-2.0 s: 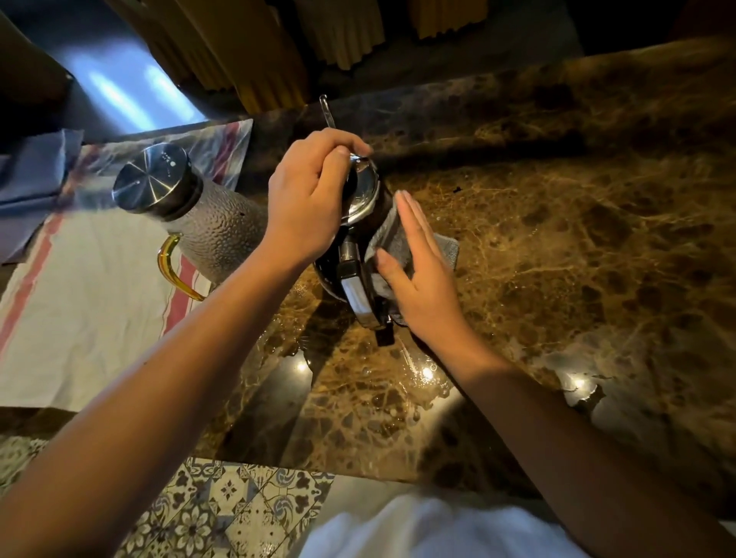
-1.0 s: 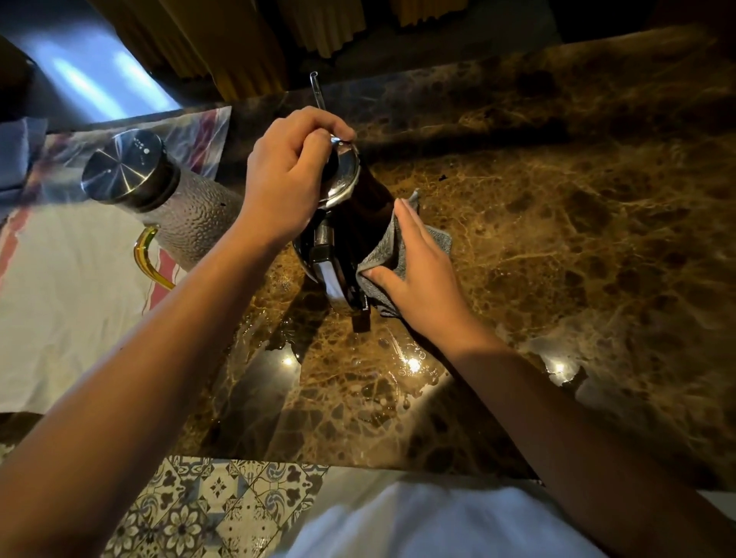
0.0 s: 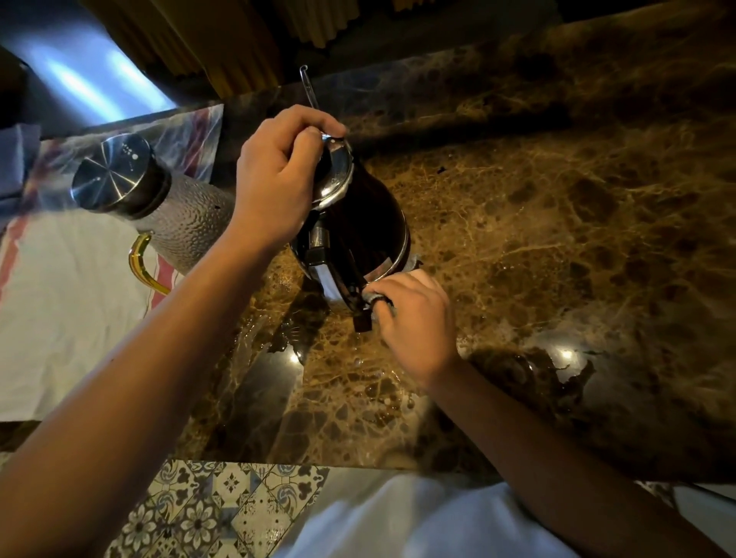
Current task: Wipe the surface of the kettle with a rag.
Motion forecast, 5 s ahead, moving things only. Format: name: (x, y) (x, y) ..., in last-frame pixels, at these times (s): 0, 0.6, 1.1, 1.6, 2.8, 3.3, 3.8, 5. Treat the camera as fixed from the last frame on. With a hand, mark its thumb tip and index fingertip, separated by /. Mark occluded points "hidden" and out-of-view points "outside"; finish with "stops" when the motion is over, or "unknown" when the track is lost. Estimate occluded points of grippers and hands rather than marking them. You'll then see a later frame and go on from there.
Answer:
black gooseneck kettle: (347, 216) (349, 216) (342, 214) (346, 215) (339, 224) (334, 227) (344, 229) (346, 233)
gray rag: (377, 295) (386, 315) (364, 213) (391, 265) (395, 231) (397, 226) (416, 222) (414, 247)
left hand: (306, 126)/(337, 128) (310, 127)/(338, 130) (308, 127)/(337, 129) (308, 124)/(339, 127) (308, 131)/(336, 133) (304, 142)/(340, 137) (305, 140)/(339, 134) (347, 159)/(351, 130)
right hand: (382, 299)/(367, 288) (393, 283)/(378, 271) (363, 240)/(353, 217) (383, 284)/(374, 266) (349, 263)/(365, 210) (349, 255)/(363, 204) (399, 224)/(396, 195) (376, 281)/(387, 232)

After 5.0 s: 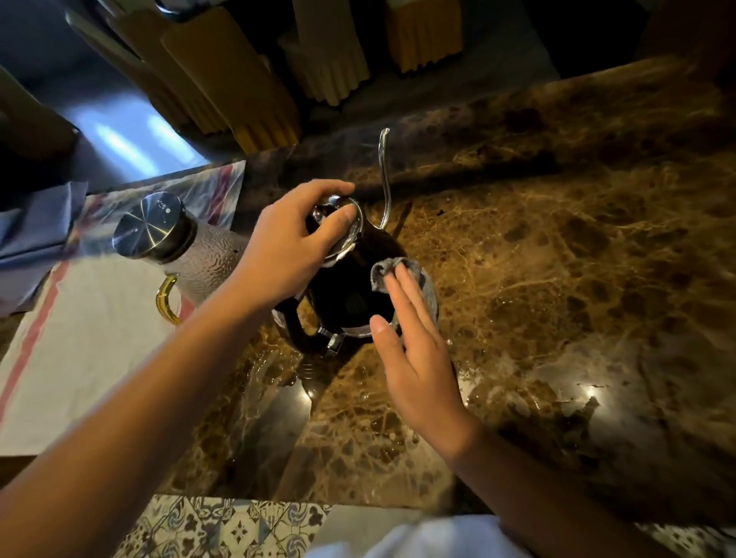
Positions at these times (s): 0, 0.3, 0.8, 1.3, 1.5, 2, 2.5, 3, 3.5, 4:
black gooseneck kettle: (348, 272) (338, 273) (340, 274) (351, 276) (340, 275) (349, 276) (351, 273) (361, 274) (361, 259) (359, 270)
gray rag: (412, 283) (393, 275) (392, 260) (411, 294) (391, 271) (409, 278) (407, 303) (407, 326) (375, 296) (407, 263)
left hand: (349, 207)/(352, 183) (347, 205)/(350, 188) (344, 204)/(347, 186) (343, 207)/(347, 188) (341, 206)/(348, 190) (345, 207)/(354, 195) (345, 219)/(363, 197) (361, 230)/(350, 192) (346, 212)/(358, 198) (346, 213)/(357, 199)
right hand: (376, 315)/(386, 270) (329, 335)/(357, 272) (338, 319)/(365, 257) (366, 346)/(385, 289) (334, 331)/(358, 266) (357, 325)/(383, 264) (380, 337)/(401, 291) (424, 306)/(414, 275) (358, 340)/(358, 284) (395, 304)/(410, 262)

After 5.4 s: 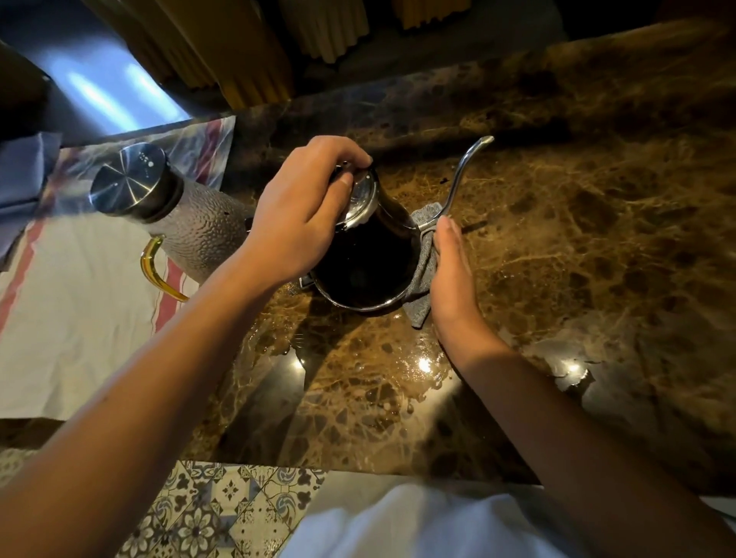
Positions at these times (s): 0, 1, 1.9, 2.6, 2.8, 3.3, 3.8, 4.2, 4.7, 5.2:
black gooseneck kettle: (365, 239) (351, 240) (365, 237) (364, 238) (365, 240) (369, 239) (361, 217) (355, 218) (363, 237) (359, 238)
gray rag: (423, 265) (376, 183) (414, 184) (428, 242) (438, 272) (460, 262) (423, 309) (372, 314) (417, 184) (414, 208)
left hand: (344, 178)/(361, 158) (343, 172)/(357, 145) (340, 174)/(355, 151) (338, 176)/(352, 154) (336, 174)/(349, 152) (394, 206)/(368, 140) (384, 181)/(352, 125) (384, 175)/(358, 116) (359, 180)/(373, 140) (358, 182)/(367, 165)
right hand: (442, 219)/(446, 210) (359, 221)/(372, 172) (418, 194)/(436, 152) (415, 265)/(418, 223) (438, 270)/(426, 244) (451, 214)/(443, 203) (413, 284)/(409, 265) (368, 307)/(359, 278) (436, 171)/(437, 143) (401, 262)/(405, 221)

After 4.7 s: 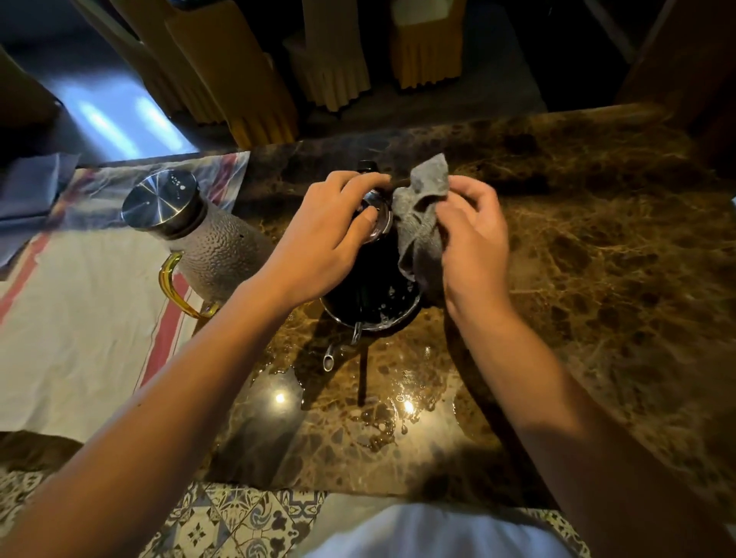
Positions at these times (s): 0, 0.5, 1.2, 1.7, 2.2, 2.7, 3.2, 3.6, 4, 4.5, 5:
gray rag: (420, 219) (416, 240) (411, 273) (416, 249) (416, 250) (406, 225) (401, 231) (418, 255) (402, 219) (401, 213) (405, 243)
left hand: (370, 212)/(384, 180) (370, 214)/(377, 200) (369, 215)/(376, 203) (371, 215)/(375, 202) (371, 215)/(376, 202) (371, 214)/(376, 202) (394, 230)/(356, 186) (387, 250)/(362, 198) (381, 254)/(367, 206) (381, 251)/(373, 206) (382, 205)/(378, 186)
right hand: (437, 209)/(439, 186) (403, 286)/(407, 251) (423, 261)/(411, 236) (425, 198)/(383, 216) (430, 206)/(391, 221) (427, 182)/(385, 205) (403, 255)/(398, 225) (410, 263)/(412, 249) (393, 241)/(392, 222) (381, 232)/(391, 215) (396, 273)/(391, 246)

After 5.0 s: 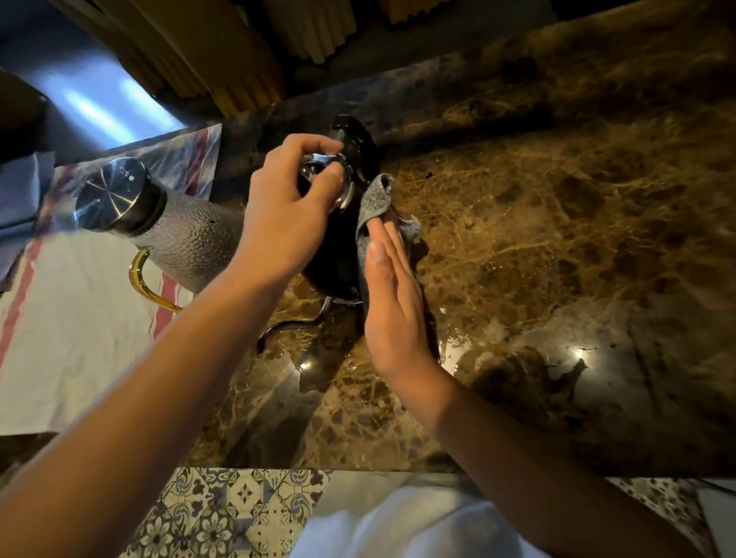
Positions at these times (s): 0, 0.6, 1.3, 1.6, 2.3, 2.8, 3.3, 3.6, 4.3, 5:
black gooseneck kettle: (339, 230) (334, 213) (358, 212) (347, 211) (355, 210) (349, 208) (343, 202) (357, 209) stops
gray rag: (379, 211) (377, 182) (376, 274) (388, 248) (400, 273) (385, 250) (362, 227) (372, 284) (365, 277) (371, 296)
left hand: (346, 170)/(341, 147) (325, 134)/(332, 131) stops
right hand: (370, 247)/(367, 214) (348, 218)/(367, 184) (387, 283)/(377, 265) (396, 222)/(412, 213) (397, 265)/(401, 249) (395, 227)/(407, 241) (368, 209)/(381, 225) (391, 257)/(408, 276) (376, 255)/(395, 263) (372, 286)/(381, 278)

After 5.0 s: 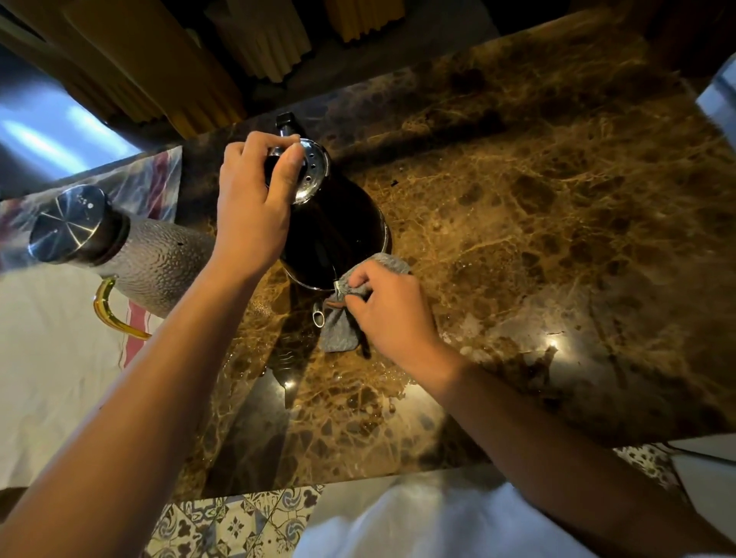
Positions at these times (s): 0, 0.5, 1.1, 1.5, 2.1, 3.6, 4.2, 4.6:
black gooseneck kettle: (330, 221) (332, 235) (335, 244) (333, 243) (334, 244) (339, 253) (338, 233) (330, 222)
gray rag: (348, 304) (394, 236) (402, 249) (403, 237) (394, 233) (449, 267) (388, 170) (373, 155)
left hand: (293, 149)/(293, 146) (292, 165)/(295, 164) (276, 173)/(301, 168) (273, 170)/(301, 168) (298, 184)/(304, 170) (246, 214)/(259, 189) (328, 300)/(317, 232) (352, 282)/(337, 213)
right hand: (349, 294)/(357, 285) (397, 229)/(384, 212) (396, 244)/(394, 234) (396, 243)/(389, 235) (402, 242)/(386, 218) (448, 241)/(445, 238) (343, 136)/(353, 139) (329, 136)/(335, 132)

